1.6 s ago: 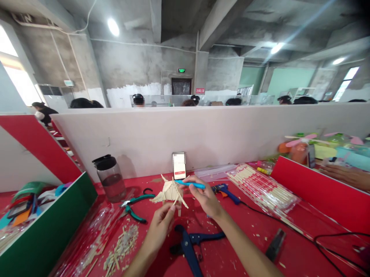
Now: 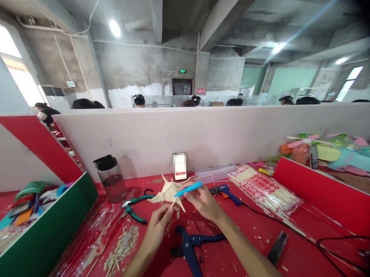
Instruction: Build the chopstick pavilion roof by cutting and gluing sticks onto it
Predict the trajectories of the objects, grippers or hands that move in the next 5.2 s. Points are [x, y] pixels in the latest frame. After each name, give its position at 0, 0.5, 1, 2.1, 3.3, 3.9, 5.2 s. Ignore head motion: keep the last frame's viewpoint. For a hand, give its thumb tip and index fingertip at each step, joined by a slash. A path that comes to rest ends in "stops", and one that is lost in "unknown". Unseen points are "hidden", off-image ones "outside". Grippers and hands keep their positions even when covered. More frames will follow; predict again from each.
light blue pen: [189, 189] [185, 193] [184, 192] [184, 193] [183, 193] [185, 190] [182, 194]
right hand: [184, 193]/[179, 190] [179, 198]/[176, 198] [179, 197]/[177, 197] [179, 198]/[177, 199] [179, 199]/[177, 200] [180, 193]/[176, 192] [178, 199]/[175, 201]

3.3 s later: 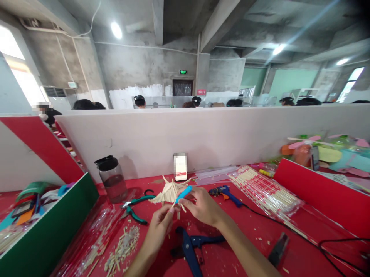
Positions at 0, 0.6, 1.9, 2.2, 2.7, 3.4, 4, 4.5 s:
light blue pen: [184, 194] [186, 190] [182, 195] [182, 194] [187, 190] [211, 197] [216, 215] [208, 242]
wooden chopstick length: [173, 206] [173, 206] [173, 206] [173, 206] [173, 205] [173, 206] [172, 209] [181, 230]
left hand: [177, 207]/[180, 212] [177, 206]/[180, 212] [175, 206]/[179, 212] [175, 206]/[180, 212] [175, 206]/[180, 212] [176, 207]/[180, 212] [175, 213]/[179, 218] [186, 237]/[190, 241]
right hand: [179, 199]/[178, 201] [180, 194]/[177, 193] [178, 200]/[176, 201] [178, 199]/[176, 201] [183, 194]/[179, 193] [211, 200]/[202, 200] [208, 223]/[208, 219] [195, 252]/[198, 249]

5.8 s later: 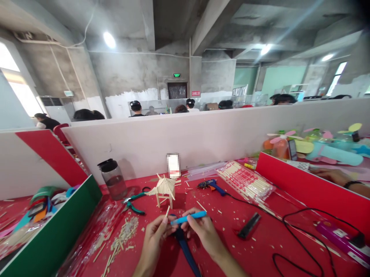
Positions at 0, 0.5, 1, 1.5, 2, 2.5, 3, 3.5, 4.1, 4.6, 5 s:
light blue pen: [189, 218] [191, 215] [221, 190] [220, 189] [220, 188] [214, 191] [210, 199] [213, 206] stops
wooden chopstick length: [166, 214] [172, 218] [165, 213] [162, 211] [158, 209] [158, 210] [158, 210] [177, 223] [180, 238] [174, 234] [161, 224]
left hand: [169, 218]/[174, 218] [174, 221]/[180, 222] [167, 216]/[172, 219] [164, 215]/[168, 217] [161, 213]/[163, 214] [161, 214]/[163, 215] [161, 214]/[164, 214] [179, 225]/[183, 230] [183, 234]/[184, 222] [177, 229]/[177, 218] [166, 220]/[165, 211]
right hand: [188, 215]/[184, 217] [185, 220]/[183, 220] [216, 194]/[214, 195] [218, 192]/[216, 200] [219, 192]/[215, 195] [214, 194]/[210, 198] [214, 201]/[210, 201] [181, 217]/[179, 220] [182, 219]/[183, 229] [182, 223]/[181, 222] [186, 260]/[184, 223]

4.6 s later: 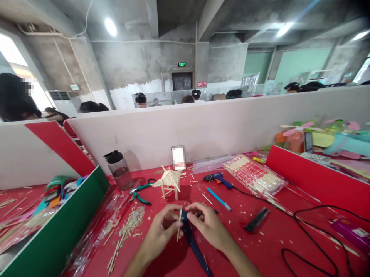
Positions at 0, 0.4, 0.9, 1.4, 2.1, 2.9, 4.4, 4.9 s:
dark blue pipe cutter: [187, 227] [185, 223] [191, 215] [185, 219] [184, 220] [184, 220] [179, 217] [175, 214]
wooden chopstick length: [179, 225] [166, 215] [163, 214] [168, 218] [167, 219] [167, 218] [165, 219] [161, 218]
left hand: [182, 221]/[182, 209] [171, 211]/[170, 202] [167, 211]/[167, 201] [172, 215]/[173, 205] [171, 215]/[172, 205] [171, 214]/[172, 203] [170, 214]/[171, 202] [167, 212]/[167, 202]
right hand: [187, 215]/[185, 213] [190, 249]/[188, 214] [199, 222]/[194, 209] [195, 228]/[189, 214] [196, 228]/[188, 214] [197, 227]/[188, 214] [185, 216]/[191, 221] [179, 212]/[189, 216]

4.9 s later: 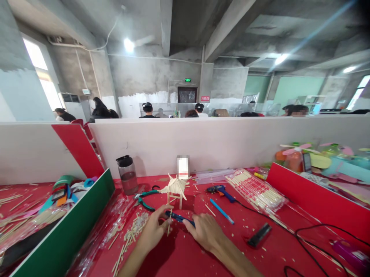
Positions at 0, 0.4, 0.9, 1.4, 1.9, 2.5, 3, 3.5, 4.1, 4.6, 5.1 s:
dark blue pipe cutter: [184, 220] [183, 221] [184, 219] [200, 229] [198, 244] [199, 238] [197, 232] stops
wooden chopstick length: [169, 223] [169, 224] [167, 227] [164, 226] [160, 225] hidden hidden hidden hidden hidden hidden
short cut chopstick tip: hidden hidden hidden [197, 218] [198, 218] [193, 211] [187, 203] [182, 199] [185, 206] [186, 208] [186, 205]
left hand: [175, 218]/[174, 209] [175, 218]/[173, 210] [175, 220]/[173, 212] [158, 218]/[162, 220] [191, 219]/[200, 220] [188, 217]/[190, 222] [186, 203]/[185, 206] [182, 200]/[182, 204] [183, 207]/[184, 213] [187, 208]/[186, 215] [185, 206]/[184, 211]
right hand: [186, 219]/[193, 225] [185, 219]/[194, 226] [187, 218]/[195, 224] [202, 234]/[208, 226] [198, 256]/[202, 226] [197, 251]/[199, 222] [185, 205]/[184, 207] [183, 198]/[183, 200] [183, 205]/[185, 206] [186, 209]/[188, 209] [186, 206]/[187, 207]

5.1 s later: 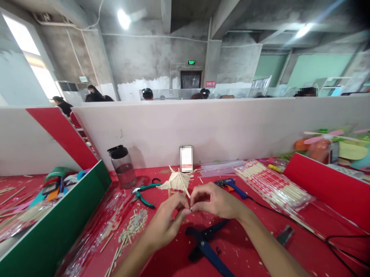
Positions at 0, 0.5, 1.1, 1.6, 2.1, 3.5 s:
short cut chopstick tip: [190, 209] [191, 198] [187, 197] [186, 198] [185, 199] [183, 202]
left hand: [188, 209]/[187, 215] [185, 205]/[183, 214] [181, 199]/[186, 199] [180, 197]/[185, 198] [182, 197]/[188, 198] [179, 200]/[183, 207]
right hand: [190, 210]/[191, 210] [189, 199]/[191, 199] [187, 195]/[187, 196] [186, 198]/[186, 199] [183, 203]/[183, 202] [185, 206]/[182, 205]

